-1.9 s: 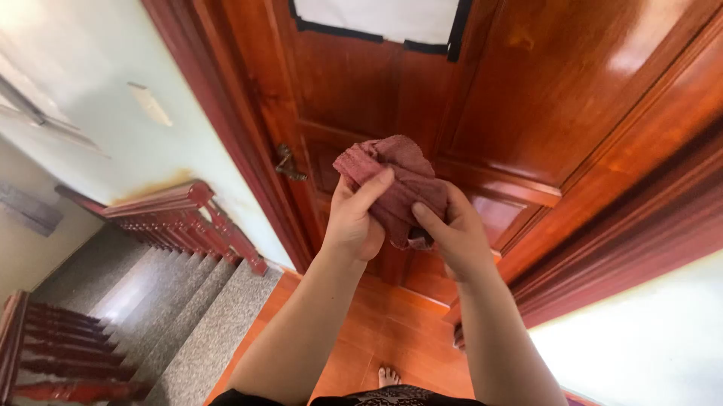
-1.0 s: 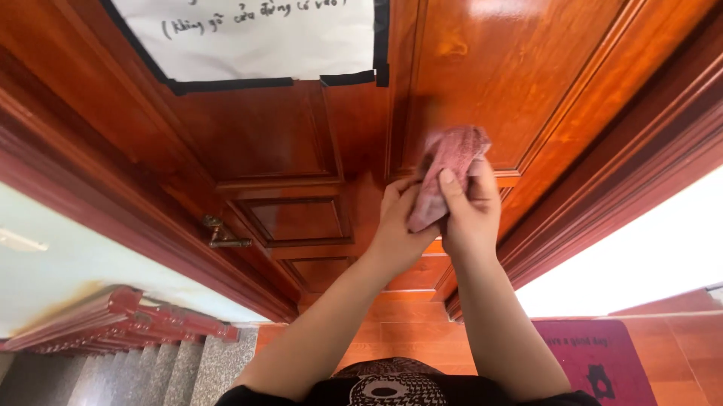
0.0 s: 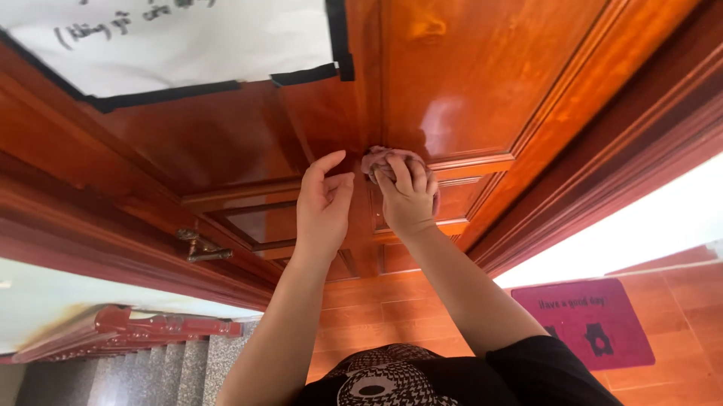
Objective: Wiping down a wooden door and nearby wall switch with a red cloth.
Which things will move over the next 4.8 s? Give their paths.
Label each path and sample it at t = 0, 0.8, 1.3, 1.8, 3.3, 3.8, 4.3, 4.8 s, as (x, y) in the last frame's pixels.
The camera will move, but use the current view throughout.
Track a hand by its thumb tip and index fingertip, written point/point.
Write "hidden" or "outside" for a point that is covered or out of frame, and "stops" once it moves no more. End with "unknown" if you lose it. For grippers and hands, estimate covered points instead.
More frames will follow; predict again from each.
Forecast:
red cloth: (392, 166) (466, 165) (417, 170) (376, 172) (195, 188) (300, 194) (216, 207) (289, 208)
left hand: (349, 179)/(342, 154) (314, 193)/(315, 176) (303, 196)/(306, 182) (310, 200)/(310, 184) (209, 194)/(171, 189) (308, 206)/(293, 184) (221, 222)/(205, 205) (300, 212)/(301, 199)
right hand: (387, 183)/(378, 169) (453, 173)/(469, 162) (409, 178)/(413, 167) (383, 193)/(372, 174) (349, 167)/(328, 151) (351, 142)/(343, 117) (364, 142)/(353, 116) (358, 142)/(349, 117)

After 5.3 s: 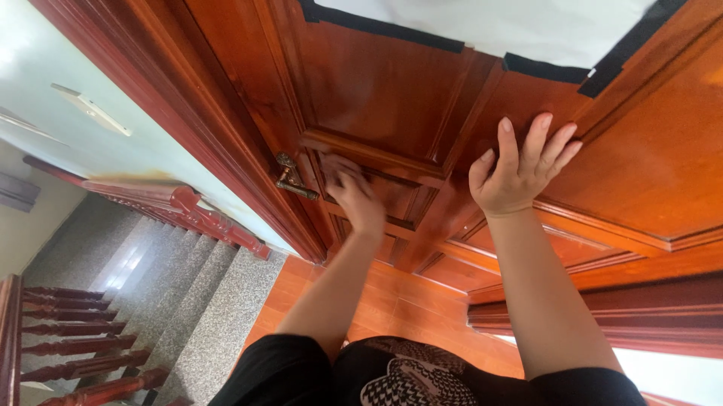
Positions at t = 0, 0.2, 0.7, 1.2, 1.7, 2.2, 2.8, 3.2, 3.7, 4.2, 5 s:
red cloth: (339, 170) (403, 186) (312, 155) (420, 194) (327, 196) (399, 218) (415, 245) (437, 241) (510, 268) (441, 237) (495, 261)
left hand: (343, 171)/(346, 164) (409, 198)/(391, 183) (327, 157)/(295, 153) (427, 215)/(414, 187) (352, 207)/(359, 206) (397, 212)/(397, 207) (403, 247)/(417, 233) (425, 258)/(438, 247) (406, 248)/(415, 245) (396, 253)/(399, 247) (397, 253)/(402, 248)
right hand: (493, 152)/(508, 120) (492, 144)/(506, 114) (492, 148)/(506, 117) (493, 149)/(508, 120) (499, 149)/(514, 122) (494, 147)/(508, 120) (489, 169)/(502, 143) (435, 252)/(458, 228) (517, 269)/(523, 262) (433, 238)/(436, 237) (516, 261)/(512, 258)

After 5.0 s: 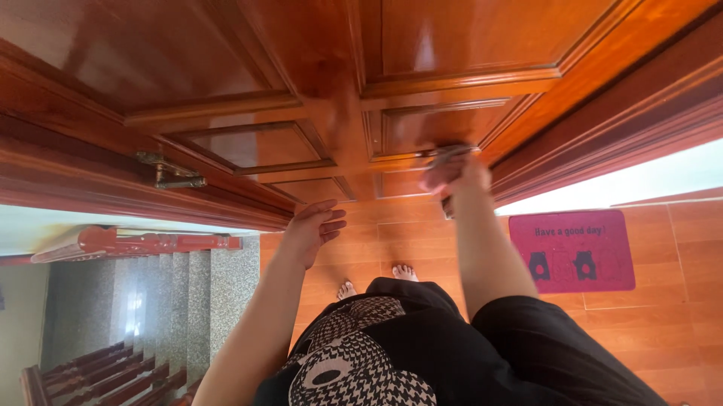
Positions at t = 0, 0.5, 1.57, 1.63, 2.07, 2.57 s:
red cloth: (447, 161) (381, 174) outside (668, 2) (593, 53) outside
left hand: (327, 211)/(334, 202) (354, 202)/(362, 195) (411, 69)/(445, 29) (416, 61)/(451, 10) (415, 56)/outside (406, 25)/outside
right hand: (468, 151)/(463, 151) (399, 165)/(395, 162) (600, 37)/outside (581, 32)/outside (530, 71)/(590, 22) outside

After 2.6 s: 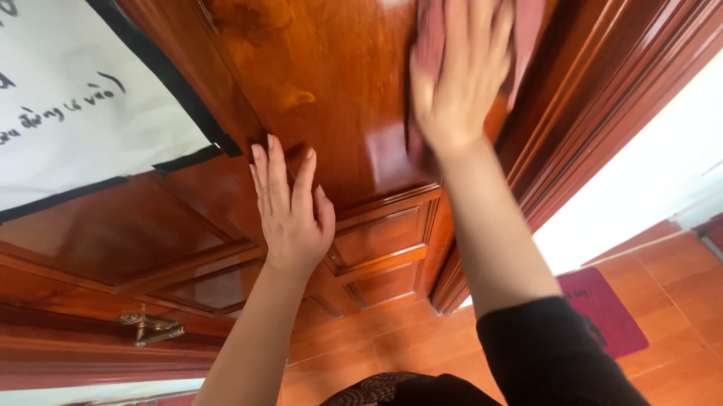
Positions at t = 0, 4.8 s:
left hand: (316, 188)/(309, 150) outside

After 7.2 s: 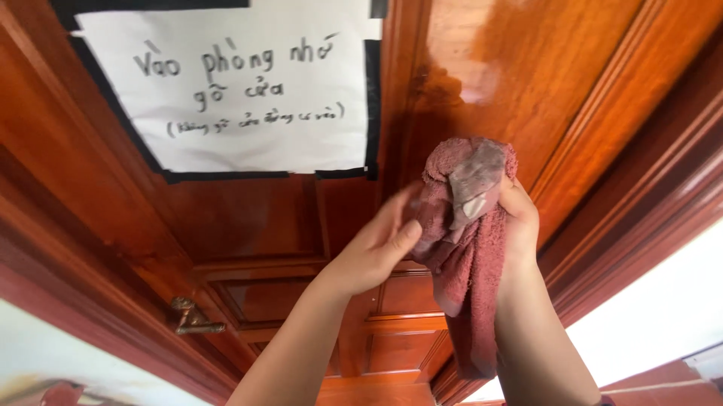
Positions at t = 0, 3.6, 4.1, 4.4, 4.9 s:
red cloth: (465, 214) hidden (91, 226) (100, 226) (113, 226)

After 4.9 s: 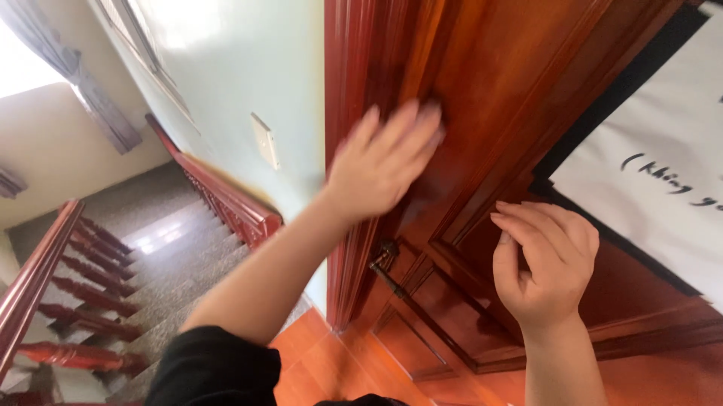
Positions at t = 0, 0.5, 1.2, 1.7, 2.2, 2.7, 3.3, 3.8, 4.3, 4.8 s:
red cloth: (427, 122) (352, 256) (349, 261) (388, 278) (394, 278) (388, 271) (386, 256) (383, 273) (404, 244) (411, 240)
left hand: (414, 162)/(433, 130) (368, 274)/(388, 259) (349, 276)/(354, 259) (389, 281)/(380, 260) (403, 288)/(390, 262) (415, 300)/(395, 263) (419, 294)/(395, 255) (413, 284)/(382, 259) (438, 286)/(413, 241) (437, 286)/(416, 242)
right hand: (509, 228)/(498, 220) (517, 253)/(506, 246) (569, 339)/(557, 334) (555, 351)/(544, 344) (548, 337)/(535, 333) (537, 332)/(528, 331) (496, 309)/(487, 302) (501, 314)/(492, 308) (501, 315)/(492, 308) (505, 326)/(497, 316)

